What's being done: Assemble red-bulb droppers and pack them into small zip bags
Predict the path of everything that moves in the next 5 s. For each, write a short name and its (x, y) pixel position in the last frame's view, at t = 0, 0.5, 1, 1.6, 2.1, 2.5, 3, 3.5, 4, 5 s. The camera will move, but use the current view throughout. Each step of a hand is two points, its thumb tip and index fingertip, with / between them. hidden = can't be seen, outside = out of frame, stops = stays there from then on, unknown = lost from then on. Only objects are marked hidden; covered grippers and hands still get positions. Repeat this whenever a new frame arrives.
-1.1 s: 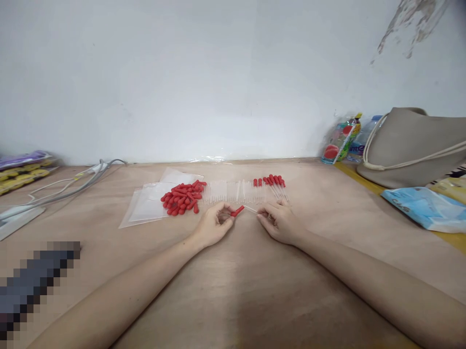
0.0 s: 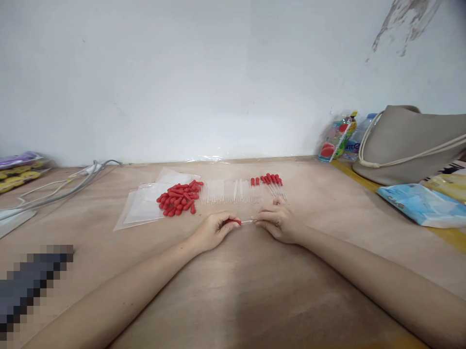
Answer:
red rubber bulb: (235, 222) (234, 224) (235, 223) (274, 179) (274, 181) hidden hidden hidden hidden hidden
clear dropper tube: (249, 222) (249, 222) (246, 223) (281, 186) hidden hidden hidden hidden hidden hidden
red rubber bulb: hidden hidden hidden hidden hidden hidden hidden hidden (202, 206) (234, 213)
clear dropper tube: hidden hidden hidden hidden hidden hidden (258, 193) (259, 200) (261, 204) (250, 216)
left hand: (237, 223)/(241, 223) (239, 226)/(240, 225) (237, 226)/(240, 225) (234, 223)/(237, 220) (236, 224)/(237, 220) (236, 225)/(237, 220) (236, 224)/(237, 220) (196, 199)/(193, 204) (204, 210)/(196, 217) (237, 216)/(238, 216)
right hand: (258, 222)/(254, 223) (256, 221)/(260, 227) (249, 224)/(255, 234) (272, 182)/(275, 190) (268, 185)/(272, 191) (264, 187)/(267, 193) (255, 183)/(262, 189) (262, 202)/(264, 204) (269, 209)/(264, 210) (257, 222)/(250, 218)

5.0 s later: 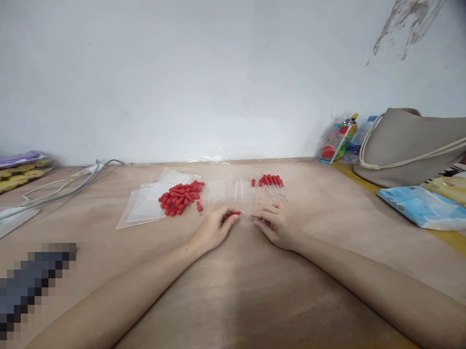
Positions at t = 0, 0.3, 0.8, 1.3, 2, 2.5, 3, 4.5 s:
red rubber bulb: (235, 213) (235, 218) (235, 225) (235, 223) (270, 181) hidden hidden hidden
red rubber bulb: (199, 207) (199, 207) (199, 207) (199, 207) (199, 207) (199, 207) hidden (233, 213)
clear dropper tube: hidden hidden hidden hidden hidden hidden (260, 192) (247, 215)
left hand: (238, 216)/(239, 216) (238, 219)/(241, 220) (242, 228)/(243, 227) (241, 226)/(243, 219) (239, 226)/(240, 222) (239, 226)/(241, 223) (211, 207)/(203, 201) (236, 216)/(238, 215)
right hand: (258, 222)/(251, 218) (256, 224)/(248, 222) (256, 225)/(250, 226) (253, 224)/(253, 229) (266, 184)/(269, 190) (265, 191)/(266, 195) (265, 191)/(267, 196) (254, 220)/(249, 220)

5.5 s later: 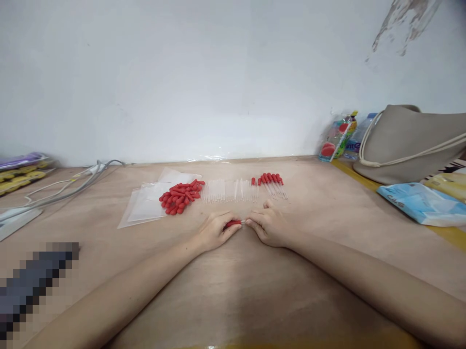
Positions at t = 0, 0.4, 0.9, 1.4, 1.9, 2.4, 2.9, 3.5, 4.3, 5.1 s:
red rubber bulb: (234, 223) (233, 221) (270, 175) (274, 179) hidden hidden hidden hidden hidden hidden
clear dropper tube: (246, 222) (245, 221) (280, 184) hidden hidden hidden hidden hidden hidden hidden
clear dropper tube: hidden hidden hidden hidden hidden (257, 189) (261, 197) (256, 204) (253, 208) (247, 214)
left hand: (240, 225)/(241, 224) (239, 223)/(241, 221) (237, 221)/(239, 216) (236, 222)/(238, 220) (237, 222)/(239, 220) (236, 222)/(239, 220) (199, 194)/(199, 193) (196, 191)/(198, 191) (229, 210)/(228, 210) (235, 215)/(238, 215)
right hand: (249, 221)/(251, 226) (247, 219)/(249, 226) (276, 181)/(276, 184) (271, 182)/(271, 185) (261, 184)/(261, 189) (257, 185)/(262, 193) (264, 202)/(265, 204) (261, 209)/(258, 206) (259, 213)/(257, 213) (252, 218)/(251, 219)

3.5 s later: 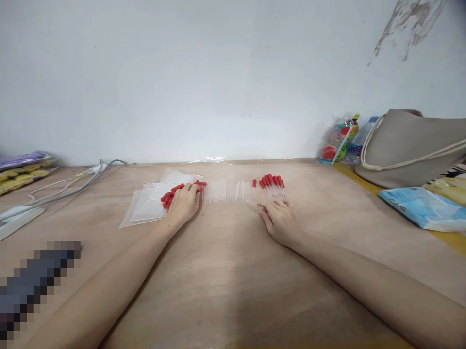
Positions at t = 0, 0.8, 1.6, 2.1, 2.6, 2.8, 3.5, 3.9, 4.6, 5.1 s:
red rubber bulb: hidden (227, 208) (232, 213) (235, 220) (233, 221) (232, 221) (249, 191) (258, 180) (258, 180) hidden
clear dropper tube: (258, 206) (254, 210) (248, 216) (248, 219) (246, 219) (245, 220) (262, 198) hidden hidden hidden
red rubber bulb: hidden hidden hidden (200, 220) (200, 220) (200, 220) (207, 219) (205, 217) (231, 219) (229, 219)
left hand: (198, 192)/(199, 191) (230, 211)/(230, 211) (237, 216)/(239, 217) (238, 221)/(241, 221) (239, 223)/(241, 221) (238, 223)/(241, 222) (216, 219)/(212, 212) (203, 218)/(200, 219) (232, 222)/(237, 220) (234, 220)/(236, 220)
right hand: (262, 211)/(259, 208) (260, 215)/(259, 215) (253, 220)/(253, 221) (254, 218)/(252, 222) (249, 218)/(252, 223) (247, 218)/(250, 225) (261, 197)/(265, 207) (260, 181)/(263, 187) (256, 190)/(258, 194) (257, 188)/(258, 191)

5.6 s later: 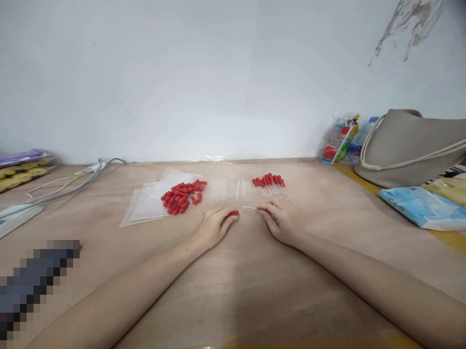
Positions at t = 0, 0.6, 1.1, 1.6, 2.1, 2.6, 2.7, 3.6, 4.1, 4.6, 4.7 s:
red rubber bulb: (233, 213) (234, 216) (234, 223) (235, 226) (255, 192) (270, 180) (269, 181) hidden hidden hidden hidden
clear dropper tube: (253, 207) (250, 217) (249, 222) (248, 224) (266, 201) hidden hidden hidden hidden hidden hidden
red rubber bulb: hidden hidden hidden hidden hidden hidden hidden hidden (216, 197) (238, 216) (237, 214)
clear dropper tube: hidden hidden hidden hidden hidden hidden hidden (255, 192) (261, 207) (261, 213) (261, 211)
left hand: (236, 217)/(239, 213) (238, 219)/(241, 219) (241, 226)/(241, 227) (242, 228)/(243, 229) (238, 222)/(241, 213) (239, 223)/(245, 217) (240, 223)/(245, 218) (204, 196)/(198, 195) (215, 200)/(211, 202) (241, 220)/(243, 218) (241, 218)/(242, 217)
right hand: (264, 212)/(257, 209) (257, 220)/(252, 220) (257, 222)/(254, 225) (252, 223)/(255, 230) (268, 202)/(268, 210) (267, 183)/(269, 190) (266, 184)/(268, 189) (258, 195)/(261, 202) (270, 213)/(273, 216) (264, 213)/(267, 214) (264, 212)/(267, 213)

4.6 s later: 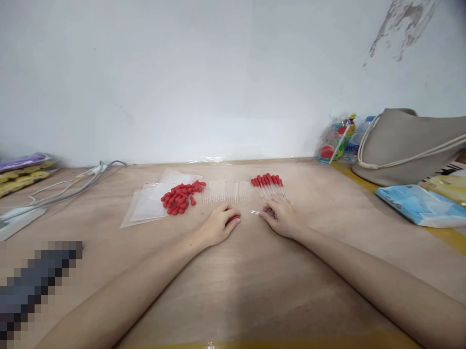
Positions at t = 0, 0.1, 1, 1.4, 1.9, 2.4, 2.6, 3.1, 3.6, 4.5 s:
red rubber bulb: (236, 216) (235, 214) (237, 210) (236, 215) (235, 221) (232, 219) (232, 221) (232, 221) (277, 180) (277, 179)
clear dropper tube: (259, 212) (259, 211) (253, 211) (250, 216) (249, 221) (250, 217) (250, 219) (249, 219) (286, 187) hidden
right hand: (262, 213)/(265, 214) (262, 211)/(265, 213) (255, 214)/(252, 213) (254, 217)/(249, 217) (253, 220)/(249, 221) (258, 218)/(258, 222) (256, 219)/(260, 226) (253, 218)/(260, 227) (276, 186)/(280, 195) (252, 191)/(255, 196)

